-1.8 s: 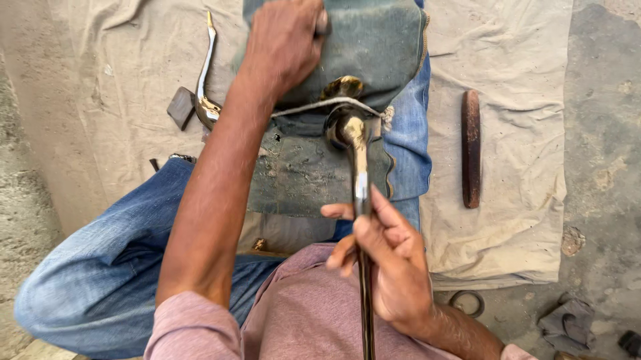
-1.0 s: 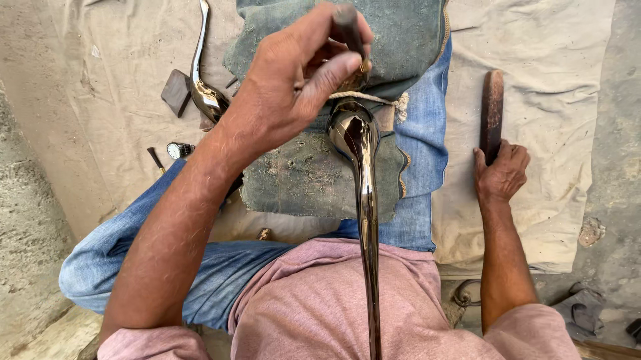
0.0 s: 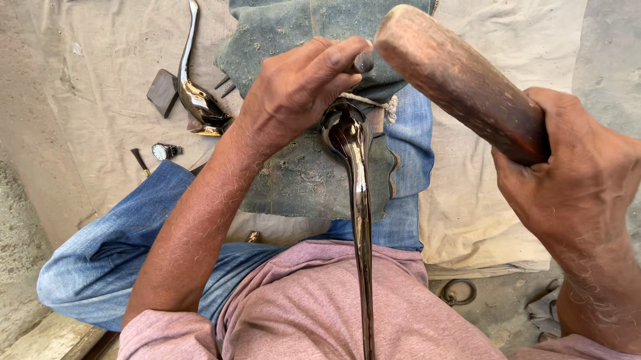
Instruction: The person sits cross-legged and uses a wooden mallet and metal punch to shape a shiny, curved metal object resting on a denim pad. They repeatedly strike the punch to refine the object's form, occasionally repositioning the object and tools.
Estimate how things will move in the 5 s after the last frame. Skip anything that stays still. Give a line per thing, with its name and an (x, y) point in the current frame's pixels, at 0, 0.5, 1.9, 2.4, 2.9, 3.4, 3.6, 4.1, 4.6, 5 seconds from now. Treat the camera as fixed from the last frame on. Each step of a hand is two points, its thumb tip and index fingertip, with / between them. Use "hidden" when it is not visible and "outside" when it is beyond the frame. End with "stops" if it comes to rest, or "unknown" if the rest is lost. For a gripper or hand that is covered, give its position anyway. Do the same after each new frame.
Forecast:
dark wooden mallet stick: (476, 92) (467, 107) (446, 108) (483, 112) (583, 132) (515, 94) (539, 86) (511, 62) (581, 37) (506, 52)
dark metal punch: (362, 64) (353, 90) hidden (370, 77) (376, 91) (339, 44) (344, 50) (347, 63) (346, 54) (358, 57)
left hand: (356, 77)/(352, 43) (343, 90)/(348, 73) (348, 89)/(356, 68) (352, 90)/(363, 72) (357, 92)/(367, 75) (336, 71)/(334, 33) (343, 77)/(338, 38) (346, 83)/(338, 58) (344, 78)/(337, 49) (351, 77)/(351, 51)
right hand: (496, 137)/(527, 108) (480, 120)/(498, 86) (493, 115)/(507, 91) (488, 124)/(507, 99) (497, 126)/(513, 119) (469, 148)/(490, 119) (469, 156)/(494, 123) (539, 109)/(556, 80) (573, 104)/(606, 77) (563, 90)/(582, 51)

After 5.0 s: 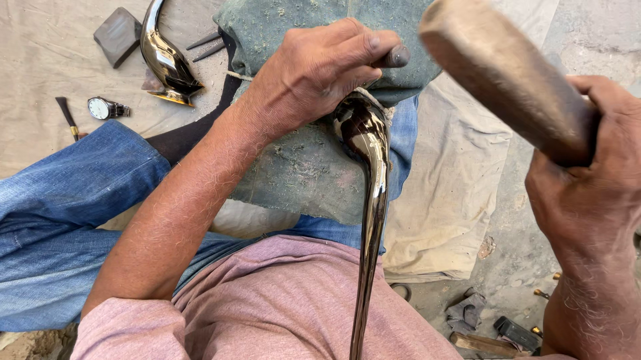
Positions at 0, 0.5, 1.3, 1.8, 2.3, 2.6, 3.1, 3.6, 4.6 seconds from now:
shiny brass swan figurine: (374, 155) (374, 155) (374, 155) (374, 155) (375, 154) (383, 157) (380, 160) (361, 169) (341, 171)
dark wooden mallet stick: (516, 88) (500, 81) (549, 69) (603, 72) (423, 121) (427, 173) (477, 138) (440, 161) (413, 179)
dark metal punch: (391, 58) (385, 56) (365, 57) (356, 62) (344, 91) (334, 91) (325, 89) (346, 35) outside
left hand: (375, 76)/(388, 50) (367, 77)/(376, 52) (360, 76)/(362, 55) (359, 76)/(356, 51) (323, 103)/(339, 73) (317, 104)/(333, 75) (312, 107)/(324, 74) (321, 51)/(341, 17) outside
right hand: (549, 131)/(577, 102) (548, 117)/(586, 73) (540, 96)/(558, 63) (557, 100)/(563, 67) (369, 195)/(390, 164) (405, 196)/(398, 175) (380, 188)/(401, 178) (358, 191)/(374, 186) (370, 187)/(382, 178)

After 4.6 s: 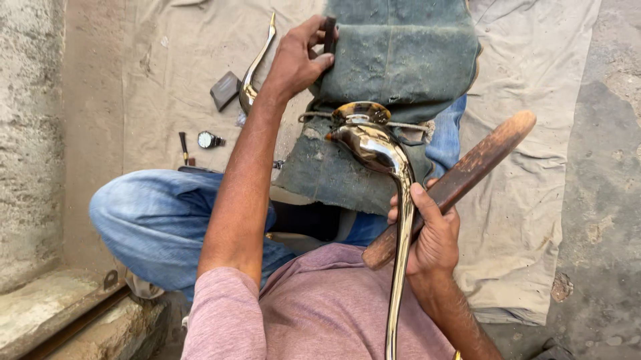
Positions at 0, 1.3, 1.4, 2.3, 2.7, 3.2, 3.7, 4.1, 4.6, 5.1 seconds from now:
shiny brass swan figurine: (389, 162) (406, 153) stops
dark wooden mallet stick: (456, 182) (529, 170) (524, 156) (509, 124) (547, 119) (530, 114) (511, 103) (553, 112) (480, 87) (527, 93)
dark metal punch: (330, 36) (417, 82) (421, 87) (430, 94) (416, 88) (421, 84) (407, 79) (408, 81) (403, 78) (391, 75)
left hand: (343, 50)/(348, 16) (404, 101)/(425, 66) (409, 103)/(429, 72) (408, 97)/(428, 81) (399, 107)/(414, 78) (402, 102)/(429, 68) (393, 102)/(403, 68) (392, 101)/(408, 66) (387, 101)/(396, 67) (384, 100)/(387, 62)
right hand: (416, 190)/(427, 185) (458, 189)/(486, 172) (451, 189)/(468, 180) (493, 159)/(502, 139) (506, 148)/(514, 124) (489, 137)/(501, 115) (492, 122)/(496, 98) (509, 123)/(527, 91) (494, 111)/(501, 78) (516, 123)/(515, 94)

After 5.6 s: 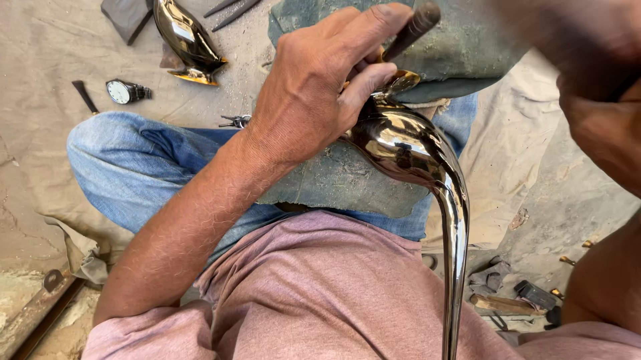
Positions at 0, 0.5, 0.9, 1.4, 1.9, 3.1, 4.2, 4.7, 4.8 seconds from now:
dark wooden mallet stick: (581, 40) (556, 41) (611, 43) outside (505, 153) (565, 132) (562, 146) (557, 154) (574, 120)
dark metal punch: (407, 36) (394, 38) (395, 43) (382, 49) (370, 33) (426, 63) (449, 70) (438, 54) (439, 54)
left hand: (393, 73)/(400, 13) (384, 76)/(385, 16) (377, 77)/(388, 26) (374, 82)/(375, 38) (396, 73)/(383, 27) (403, 86)/(428, 46) (410, 75)/(431, 55) (401, 80)/(428, 40) (401, 81)/(428, 41)
right hand: (545, 60)/(570, 28) (552, 66)/(564, 60) (541, 75)/(556, 59) (551, 84)/(578, 56) (439, 209)/(448, 178) (509, 146)/(521, 143) (521, 135)/(547, 125) (540, 114)/(558, 111) (510, 135)/(525, 133)

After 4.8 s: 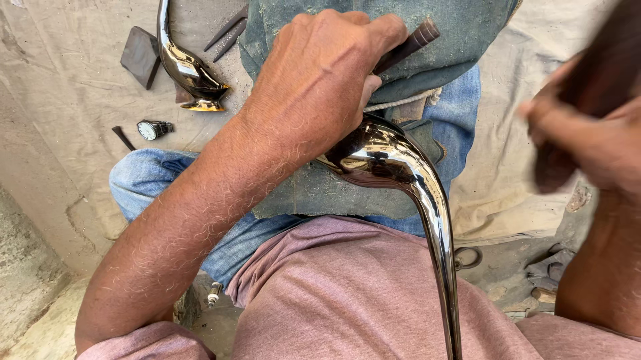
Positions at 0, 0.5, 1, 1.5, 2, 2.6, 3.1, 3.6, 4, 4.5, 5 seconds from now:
shiny brass swan figurine: (407, 168) (407, 168) (426, 174) (348, 162) stops
dark wooden mallet stick: (596, 85) (451, 150) (451, 150) (451, 150) (456, 143) outside outside outside outside outside outside
dark metal punch: (406, 48) (393, 43) (352, 21) (284, 103) (355, 54) (368, 51) (372, 46) (393, 51) (404, 29) (419, 38) (409, 44)
left hand: (374, 82)/(389, 38) (373, 77)/(379, 34) (356, 55)/outside (303, 126)/(292, 96) (365, 79)/(358, 51) (382, 74)/(364, 33) (381, 72)/(370, 32) (382, 74)/(384, 43) (391, 61)/(391, 17) (397, 70)/(420, 23) (385, 71)/(399, 41)
right hand: (521, 114)/(540, 109) (468, 182)/(481, 159) (488, 283)/(483, 195) (349, 255)/(335, 221) (447, 176)/(473, 125) (640, 133)/outside outside outside (590, 130)/(640, 125) (551, 144)/(615, 123) (576, 113)/(628, 89)

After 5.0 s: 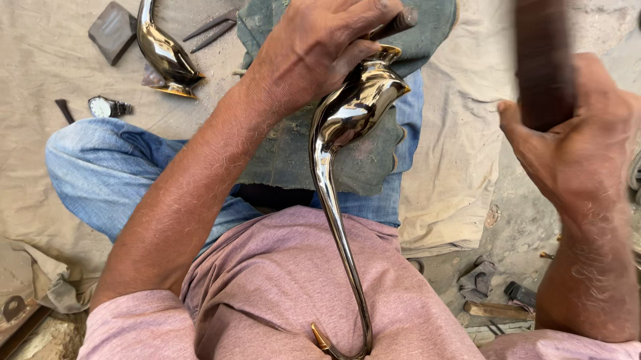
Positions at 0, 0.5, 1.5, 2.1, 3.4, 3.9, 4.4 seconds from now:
dark wooden mallet stick: (544, 65) (478, 59) (453, 51) (484, 53) (471, 66) (527, 57) (478, 62)
dark metal punch: (393, 26) (377, 30) (353, 38) (353, 24) (356, 61) (377, 20) (376, 30)
left hand: (371, 50)/(387, 20) (367, 50)/(374, 18) (358, 50)/(354, 23) (351, 48)/(354, 7) (354, 60)/(354, 40) (364, 48)/(378, 4) (362, 47)/(369, 13)
right hand: (499, 100)/(528, 81) (515, 100)/(546, 78) (495, 79)/(521, 49) (519, 102)/(545, 67) (514, 99)/(537, 85) (525, 109)/(557, 95) (515, 94)/(546, 77)

